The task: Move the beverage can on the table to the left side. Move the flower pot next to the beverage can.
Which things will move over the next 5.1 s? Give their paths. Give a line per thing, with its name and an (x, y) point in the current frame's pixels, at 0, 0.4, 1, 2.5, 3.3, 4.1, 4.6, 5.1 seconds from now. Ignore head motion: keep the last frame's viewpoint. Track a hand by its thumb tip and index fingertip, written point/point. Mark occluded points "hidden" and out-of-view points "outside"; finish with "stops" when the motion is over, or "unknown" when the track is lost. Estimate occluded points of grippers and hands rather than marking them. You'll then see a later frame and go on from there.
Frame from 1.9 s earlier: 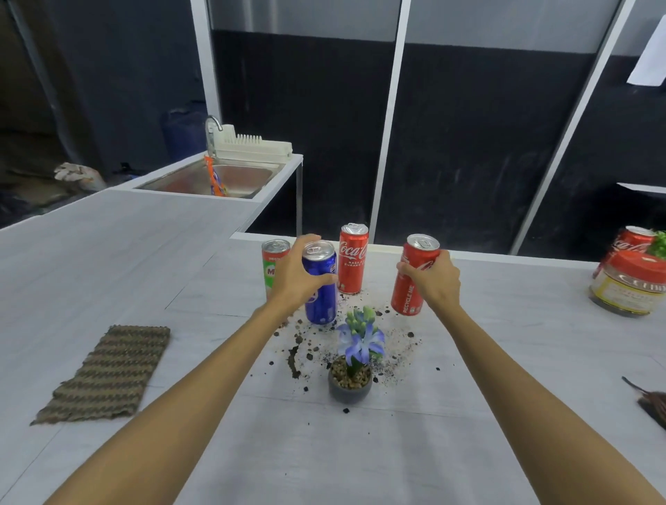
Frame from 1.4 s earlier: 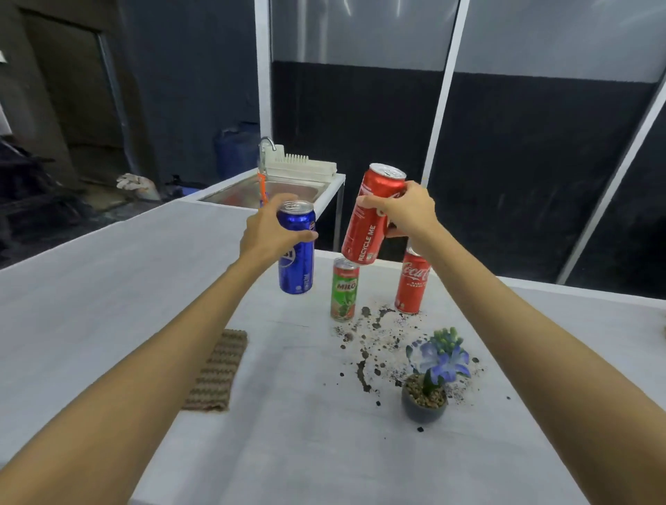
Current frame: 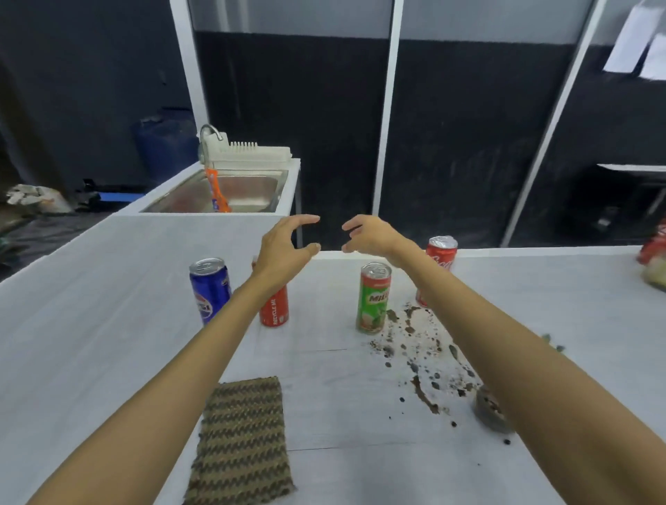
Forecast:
red Coca-Cola can with dented top: (438, 262) (438, 262) (435, 272) (257, 319) stops
green Milo can: (374, 298) (374, 298) (377, 299) (177, 354) (170, 359) stops
small gray pot with blue flower: (493, 410) (493, 410) (493, 410) (493, 410) (501, 406) (297, 396) (139, 434) (142, 432)
left hand: (323, 240)/(320, 214) (412, 278)/(389, 238) (391, 289)/(371, 259) (191, 326)/(158, 292) (395, 469)/(363, 421) (177, 504)/(151, 458) outside/(58, 480) outside/(109, 471)
right hand: (349, 247)/(350, 228) (433, 244)/(441, 222) (425, 265)/(433, 244) (250, 327)/(274, 289) (495, 429)/(530, 384) (277, 435)/(297, 372) (98, 475)/(144, 400) (183, 454)/(211, 390)

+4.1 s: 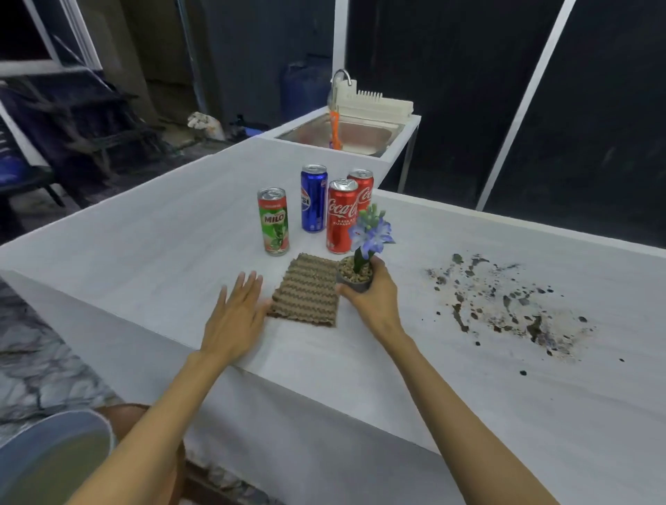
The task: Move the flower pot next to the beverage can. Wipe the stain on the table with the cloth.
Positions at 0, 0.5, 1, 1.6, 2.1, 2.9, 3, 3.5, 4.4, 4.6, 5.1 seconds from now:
small gray pot with blue flower: (356, 274) (249, 262) stops
brown striped woven cloth: (309, 289) (309, 289) (309, 289) (418, 315) (432, 359) (608, 407) (599, 397) (556, 343) (632, 348) (622, 331) (550, 323)
left hand: (266, 298)/(257, 271) (213, 291)/(208, 269) (230, 292)/(234, 271) (358, 303)/(359, 281) (389, 302)/(393, 281) (432, 306)/(432, 286) (433, 306)/(433, 287) (426, 302)/(416, 281) stops
right hand: (335, 284)/(361, 255) (229, 270)/(259, 243) (274, 282)/(299, 254) (411, 308)/(401, 282) (416, 348)/(412, 316) (577, 379)/(599, 364) (561, 367)/(595, 358) (585, 339)/(584, 306) (639, 323)/(627, 307) (600, 318)/(614, 308) (577, 309)/(565, 290)

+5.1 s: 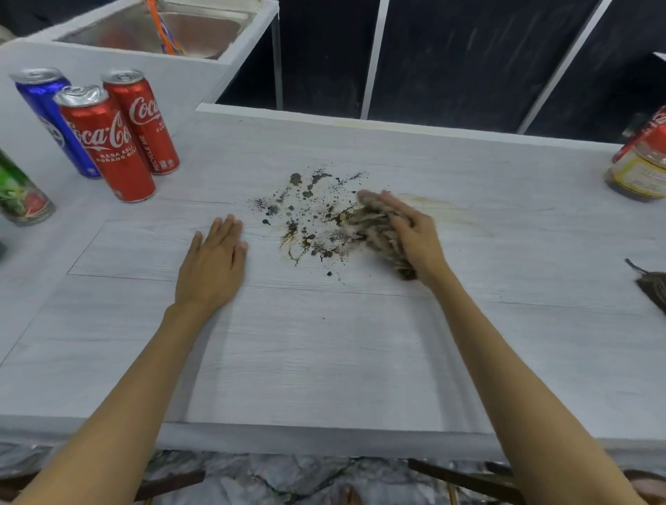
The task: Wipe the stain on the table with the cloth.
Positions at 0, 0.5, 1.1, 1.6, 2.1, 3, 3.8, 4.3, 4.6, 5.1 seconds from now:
brown striped woven cloth: (381, 232) (376, 208) (379, 177) (355, 211) (317, 180) (308, 206) (308, 217) (254, 185) (311, 219) (264, 193)
left hand: (240, 241)/(235, 218) (237, 238)/(228, 217) (238, 235)/(226, 212) (238, 234)/(225, 211) (236, 232)/(216, 210) (236, 231)/(216, 209) (235, 232)/(214, 208) (228, 233)/(204, 210) stops
right hand: (401, 212)/(392, 194) (367, 202)/(363, 182) (380, 169)/(375, 155) (359, 181)/(338, 171) (319, 175)/(298, 165) (313, 204)/(290, 195) (310, 210)/(286, 206) (248, 183)/(229, 176) (305, 213)/(285, 216) (259, 192)/(238, 186)

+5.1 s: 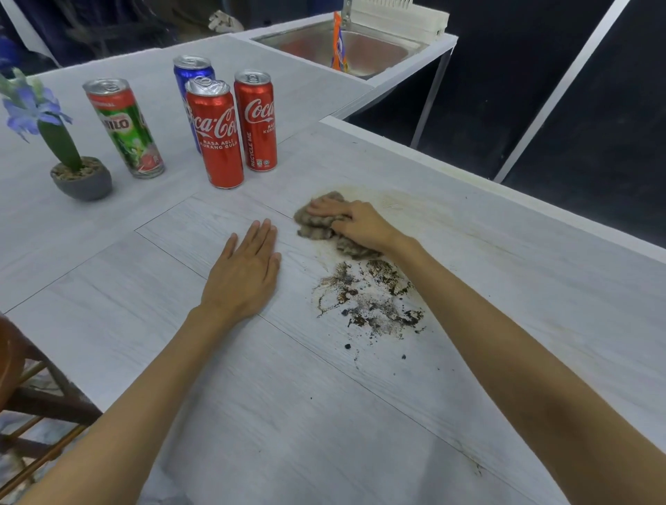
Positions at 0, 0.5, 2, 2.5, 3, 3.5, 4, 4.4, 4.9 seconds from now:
brown striped woven cloth: (333, 224) (477, 266) (455, 311) (355, 273) (409, 276) (389, 316) (336, 313) (412, 413) (335, 299)
left hand: (274, 252)/(269, 220) (286, 258)/(292, 228) (287, 259)/(300, 230) stops
right hand: (327, 221)/(311, 207) (474, 251)/(449, 233) (472, 288)/(467, 269) (362, 278)/(353, 247) (417, 271)/(412, 244) (411, 298)/(399, 266) (341, 311)/(328, 279) (427, 402)/(448, 362) (326, 294)/(369, 275)

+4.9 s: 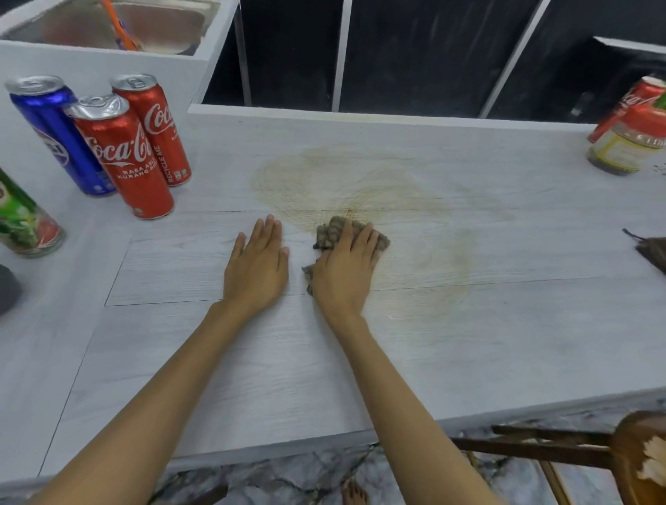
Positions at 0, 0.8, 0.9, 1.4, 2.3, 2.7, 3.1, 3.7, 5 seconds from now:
brown striped woven cloth: (341, 250) (335, 229) (331, 249) (399, 208) (322, 225) (400, 222) (374, 267) (339, 242) (347, 214)
right hand: (335, 249)/(355, 217) (331, 228)/(314, 210) (332, 248)/(308, 233) (393, 197)/(384, 183) (319, 224)/(295, 206) (395, 202)/(375, 194) (374, 262)/(371, 231) (333, 272)/(339, 205) (335, 228)/(327, 202)

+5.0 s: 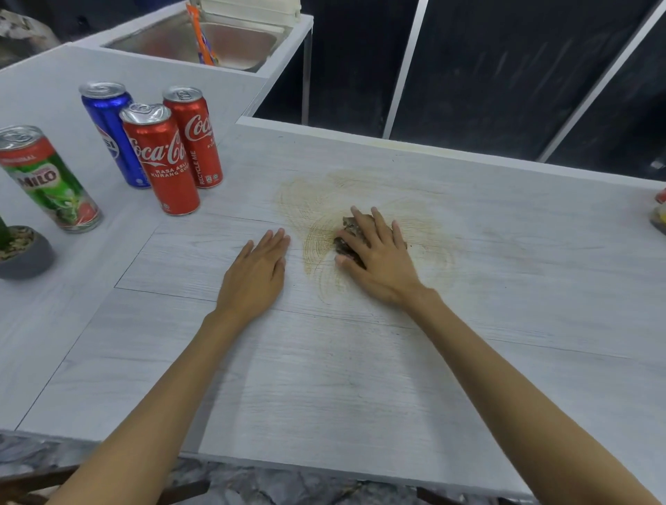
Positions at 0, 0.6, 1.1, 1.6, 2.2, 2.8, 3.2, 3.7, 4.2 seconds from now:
brown striped woven cloth: (356, 239) (345, 250) (334, 264) (325, 253) (368, 266) (438, 247) (495, 221) (470, 203) (451, 202)
left hand: (278, 254)/(284, 229) (275, 254)/(276, 227) (275, 254)/(275, 228) (279, 255)/(276, 229) (296, 256)/(293, 231) (402, 250)/(396, 225) (403, 250)/(397, 223) (357, 233)/(353, 208) (351, 226)/(348, 203)
right hand: (341, 252)/(339, 225) (341, 256)/(333, 236) (324, 286)/(313, 256) (321, 279)/(311, 251) (369, 286)/(364, 248) (435, 269)/(431, 243) (468, 224)/(469, 205) (457, 208)/(459, 189) (440, 208)/(438, 189)

